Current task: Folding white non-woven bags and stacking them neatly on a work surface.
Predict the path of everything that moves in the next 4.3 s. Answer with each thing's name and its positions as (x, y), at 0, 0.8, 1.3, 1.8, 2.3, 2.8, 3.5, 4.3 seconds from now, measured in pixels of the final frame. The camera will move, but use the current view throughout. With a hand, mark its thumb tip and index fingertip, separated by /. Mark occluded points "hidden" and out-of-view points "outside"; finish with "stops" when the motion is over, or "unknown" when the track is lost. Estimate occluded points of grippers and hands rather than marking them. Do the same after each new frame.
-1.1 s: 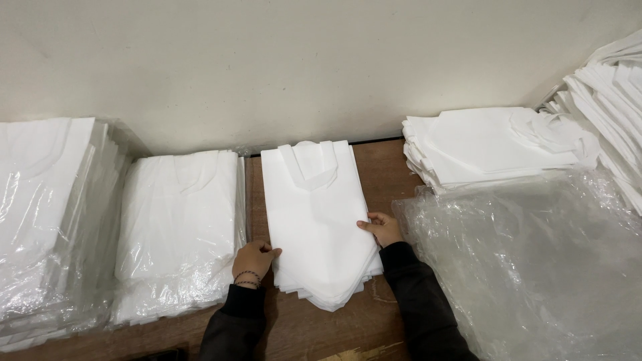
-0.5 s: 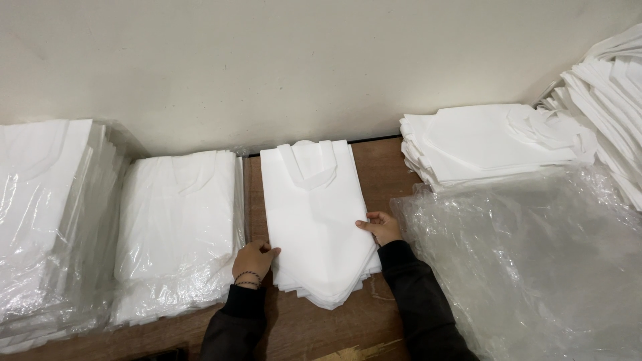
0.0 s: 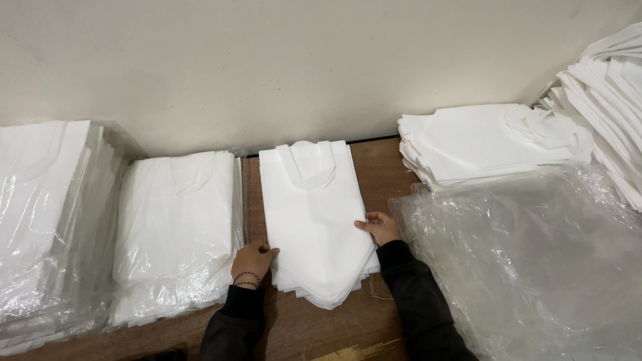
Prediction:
white non-woven bag: (314, 218) (312, 218) (290, 197) stops
white non-woven bag: (485, 139) (485, 139) (485, 139) (485, 139) (478, 139) (471, 154) (469, 171) (337, 151)
left hand: (276, 248)/(268, 251) (277, 255)/(257, 256) (362, 145)/(357, 146) (466, 162)/(461, 155) (471, 168)/(462, 170) (435, 150)/(420, 140) (425, 169)/(413, 163) (291, 199)/(278, 189)
right hand: (355, 222)/(364, 217) (353, 225)/(362, 219) (413, 161)/(416, 163) (500, 176)/(498, 179) (499, 168)/(489, 182) (499, 187)/(499, 191) (503, 199)/(506, 198) (391, 170)/(392, 162)

